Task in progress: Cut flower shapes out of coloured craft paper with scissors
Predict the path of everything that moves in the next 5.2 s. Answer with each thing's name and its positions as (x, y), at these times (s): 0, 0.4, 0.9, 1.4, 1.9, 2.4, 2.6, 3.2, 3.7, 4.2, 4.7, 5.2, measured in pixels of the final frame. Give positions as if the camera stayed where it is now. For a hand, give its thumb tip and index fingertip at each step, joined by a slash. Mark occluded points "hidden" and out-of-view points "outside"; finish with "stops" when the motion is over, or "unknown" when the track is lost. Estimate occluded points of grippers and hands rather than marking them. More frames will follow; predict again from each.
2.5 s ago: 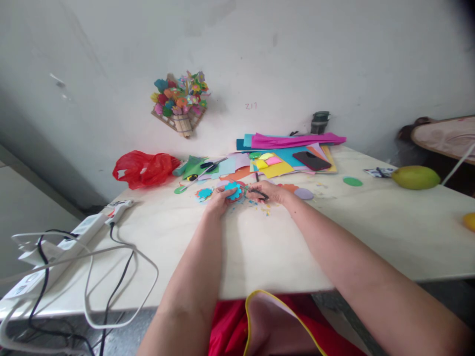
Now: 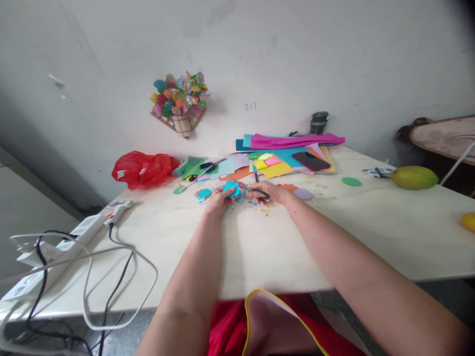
left hand: (238, 188)/(233, 192) (238, 187)/(233, 191) (239, 188)/(233, 196) (239, 186)/(235, 191) (238, 185)/(234, 186) (232, 186)/(235, 181) (233, 184)/(234, 182) (237, 186)/(233, 189) stops

